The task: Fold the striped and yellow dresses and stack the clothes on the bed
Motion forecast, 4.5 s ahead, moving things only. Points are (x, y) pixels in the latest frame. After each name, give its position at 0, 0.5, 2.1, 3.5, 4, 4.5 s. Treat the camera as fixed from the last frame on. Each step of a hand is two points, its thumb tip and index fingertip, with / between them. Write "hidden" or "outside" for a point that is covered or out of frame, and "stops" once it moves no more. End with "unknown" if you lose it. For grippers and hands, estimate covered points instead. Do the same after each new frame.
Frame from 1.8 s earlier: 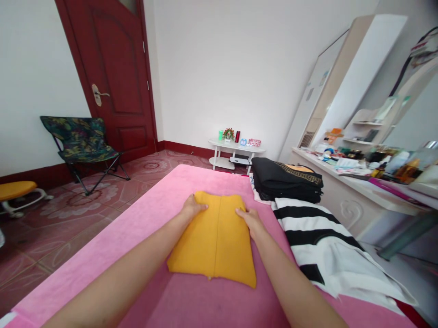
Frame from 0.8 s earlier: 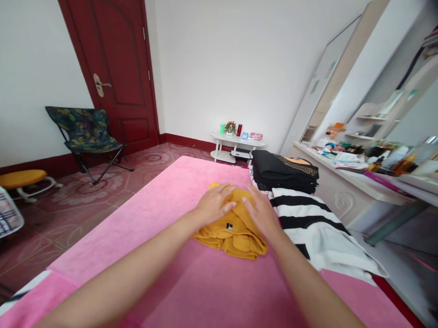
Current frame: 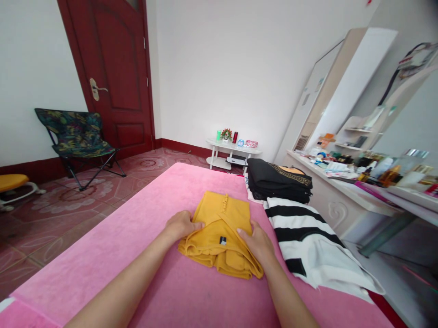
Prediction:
yellow dress: (222, 232) (235, 219) (309, 235) (302, 243) (290, 261) (208, 243)
black and white striped dress: (311, 242) (311, 242) (311, 242) (296, 285) (220, 227) (137, 317)
left hand: (204, 223)/(191, 224) (249, 261)/(255, 242) (227, 231)/(225, 241) (225, 232)/(226, 239) (211, 227)/(249, 247) (171, 253)/(189, 239)
right hand: (241, 228)/(248, 221) (236, 220)/(239, 211) (326, 234)/(327, 240) (316, 242)/(312, 237) unknown

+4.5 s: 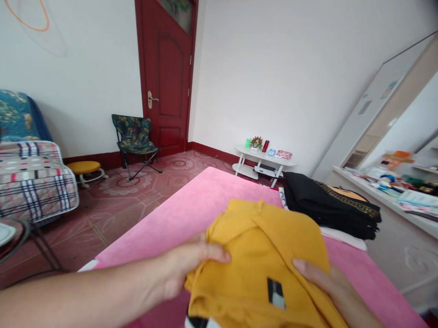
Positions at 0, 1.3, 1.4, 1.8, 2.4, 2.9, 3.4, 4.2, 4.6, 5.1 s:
yellow dress: (264, 264) (215, 179) stops
black and white striped dress: (200, 322) (225, 200) stops
black top with gold patterned collar: (328, 199) (328, 199) (328, 199) (329, 200) (320, 183) (265, 277) (266, 284) (171, 227) (167, 227) (167, 227)
left hand: (230, 265)/(239, 253) (215, 213)/(210, 202) (215, 213)/(210, 202) (216, 213)/(211, 202) (216, 212)/(211, 202) (231, 240)/(232, 232) (246, 279)/(241, 237) (173, 213)/(176, 203) (205, 218)/(201, 200) (203, 220)/(200, 200)
right hand: (291, 260)/(279, 248) (300, 207)/(299, 206) (331, 206)/(331, 202) (286, 197)/(307, 185) (328, 191)/(328, 183) outside/(312, 314) (289, 285)/(303, 259) (202, 244)/(203, 231) (292, 223)/(290, 212) (282, 197)/(299, 190)

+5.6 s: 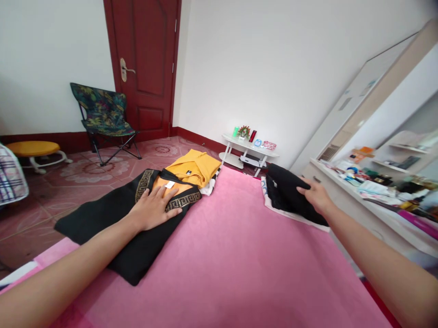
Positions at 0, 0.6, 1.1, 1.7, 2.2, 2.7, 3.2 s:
black polka-dot top: (291, 187) (253, 280) (237, 278) (143, 203) stops
black lace top and pale pink garment bundle: (291, 206) (291, 206) (291, 206) (291, 206) (300, 201) (290, 197) (266, 272)
left hand: (180, 209)/(177, 190) (198, 282)/(194, 243) (194, 316)/(207, 265) (147, 196)/(151, 185) (224, 256)/(225, 230) (224, 251)/(224, 225) (218, 234)/(217, 230)
right hand: (298, 187)/(296, 176) (281, 248)/(291, 228) (261, 233)/(267, 213) (178, 200)/(180, 186) (268, 202)/(275, 190) (288, 203)/(290, 193) (295, 241)/(299, 225)

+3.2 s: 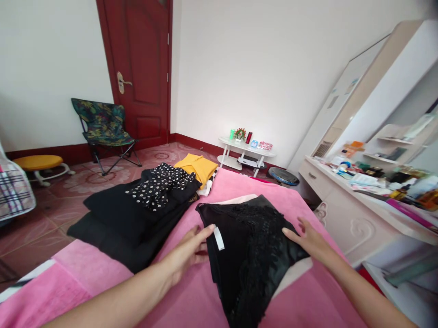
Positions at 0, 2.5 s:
black lace top and pale pink garment bundle: (252, 251) (162, 195)
left hand: (213, 225)/(214, 224) (157, 169)/(159, 168)
right hand: (285, 230)/(290, 216) (151, 189)/(152, 177)

